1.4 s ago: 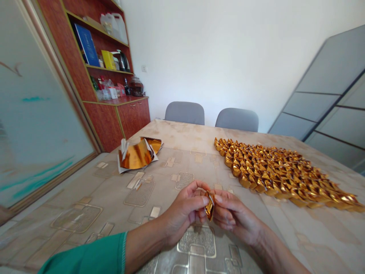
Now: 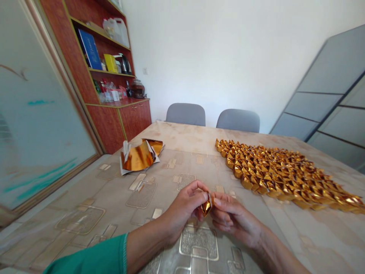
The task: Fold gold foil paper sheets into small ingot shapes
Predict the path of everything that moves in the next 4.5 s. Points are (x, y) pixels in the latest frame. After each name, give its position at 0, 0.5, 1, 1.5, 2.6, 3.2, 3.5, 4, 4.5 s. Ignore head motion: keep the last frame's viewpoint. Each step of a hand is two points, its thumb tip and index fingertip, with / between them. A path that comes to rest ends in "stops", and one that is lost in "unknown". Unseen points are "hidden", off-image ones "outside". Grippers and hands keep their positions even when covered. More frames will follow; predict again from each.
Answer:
folded gold foil ingot: (208, 204) (207, 204) (210, 188) (206, 198) (204, 199) (206, 198) (206, 198) (203, 198) (210, 196)
left hand: (211, 196)/(208, 196) (209, 206)/(209, 193) (208, 189)/(205, 183) (208, 194)/(209, 190) (206, 194)/(209, 192) (208, 198)/(208, 191) (206, 193)/(207, 190) (208, 200)/(206, 193) (210, 197)/(208, 189)
right hand: (214, 201)/(211, 205) (214, 200)/(211, 202) (215, 199)/(214, 196) (213, 198)/(212, 200) (211, 199)/(208, 200) (211, 199)/(208, 201) (211, 197)/(207, 199) (210, 197)/(206, 202) (215, 194)/(210, 199)

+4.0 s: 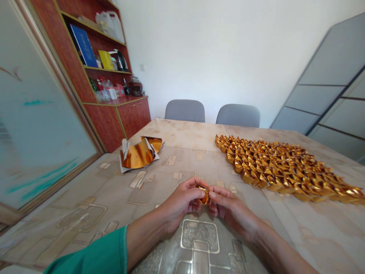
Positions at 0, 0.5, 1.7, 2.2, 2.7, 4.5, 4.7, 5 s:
folded gold foil ingot: (204, 193) (210, 191) (202, 186) (206, 188) (213, 190) hidden hidden hidden
left hand: (208, 196)/(206, 189) (210, 193)/(208, 185) (208, 187)/(201, 181) (208, 190)/(205, 182) (205, 188)/(205, 182) (132, 143)/(133, 138) (144, 152)/(143, 145) (147, 164)/(147, 159)
right hand: (210, 193)/(207, 198) (215, 189)/(210, 195) (210, 195)/(210, 186) (208, 197)/(206, 189) (212, 196)/(207, 191) unknown

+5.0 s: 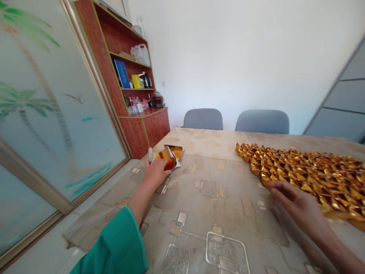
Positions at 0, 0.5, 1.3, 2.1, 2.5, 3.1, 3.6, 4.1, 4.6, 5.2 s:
folded gold foil ingot: hidden (278, 198) (275, 189) (275, 188) hidden hidden hidden hidden hidden hidden
gold foil sheet with white back: (166, 158) (168, 158) (170, 157) (191, 157) (222, 181) (243, 200) (231, 215) (232, 210) (232, 206) (230, 202)
left hand: (170, 171)/(170, 166) (166, 163)/(166, 166) (159, 155)/(155, 153) (175, 157)/(175, 155) (208, 184)/(210, 187) (218, 203)/(227, 204) (215, 207)/(226, 199) (216, 207)/(221, 206) (216, 220)/(216, 221) (216, 214)/(223, 211)
right hand: (271, 187)/(268, 185) (287, 185)/(283, 184) (281, 187)/(276, 185) (278, 187)/(281, 188) (260, 183)/(249, 182) (252, 196)/(251, 195) (241, 221)/(240, 226) (243, 227)/(240, 229) (258, 226)/(248, 224) (242, 201)/(249, 210)

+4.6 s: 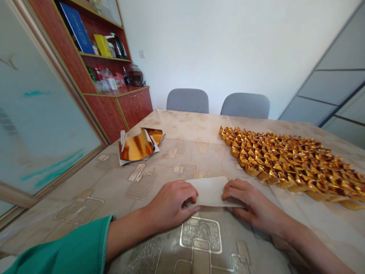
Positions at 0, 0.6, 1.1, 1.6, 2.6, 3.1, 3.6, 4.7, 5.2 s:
left hand: (194, 204)/(194, 206) (194, 198)/(201, 194) (209, 242)/(212, 199) (209, 242)/(212, 200) (208, 238)/(212, 200) (181, 233)/(194, 203) (218, 208)/(219, 204) (189, 203)/(192, 202) (191, 198)/(189, 197)
right hand: (233, 206)/(225, 205) (221, 183)/(226, 191) (219, 180)/(225, 188) (217, 178)/(226, 188) (218, 207)/(212, 202) (232, 202)/(226, 201) (230, 200)/(227, 204) (207, 203)/(208, 209) (208, 198)/(213, 209)

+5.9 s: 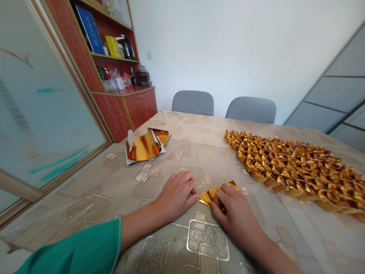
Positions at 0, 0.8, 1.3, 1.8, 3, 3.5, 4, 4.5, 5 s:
gold foil sheet with white back: (213, 195) (214, 195) (216, 195) (217, 192) (223, 188) (219, 196) (229, 213) (228, 213) (211, 215)
left hand: (198, 195)/(194, 196) (197, 194)/(193, 192) (208, 209)/(210, 208) (206, 196)/(204, 202) unknown
right hand: (215, 202)/(217, 209) (216, 202)/(217, 206) (217, 204)/(217, 207) (218, 203)/(217, 207) (230, 194)/(231, 206) (218, 197)/(222, 195) (227, 190)/(231, 199) (227, 187)/(232, 197) (223, 217)/(216, 215)

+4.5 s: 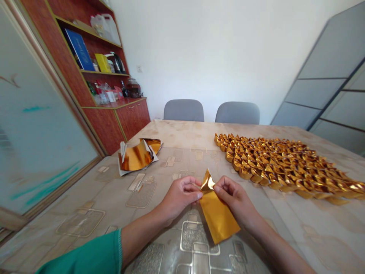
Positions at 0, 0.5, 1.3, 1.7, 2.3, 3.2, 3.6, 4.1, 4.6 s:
gold foil sheet with white back: (216, 210) (201, 214) (195, 208) (194, 209) (194, 210) (195, 209) (197, 207) (205, 203) (206, 204)
left hand: (206, 195)/(201, 189) (199, 195)/(203, 195) (183, 230)/(181, 230) (184, 223)/(181, 226) (181, 223)/(180, 225) (187, 231)/(193, 225) (181, 233)/(193, 228) (203, 212)/(203, 205) (202, 211)/(201, 206)
right hand: (214, 186)/(219, 195) (212, 215)/(206, 213) (206, 216)/(204, 223) (199, 213)/(203, 220) (201, 214)/(203, 218) (203, 212)/(204, 219) (202, 219)/(204, 229) (210, 220)/(197, 219) (217, 200)/(212, 198)

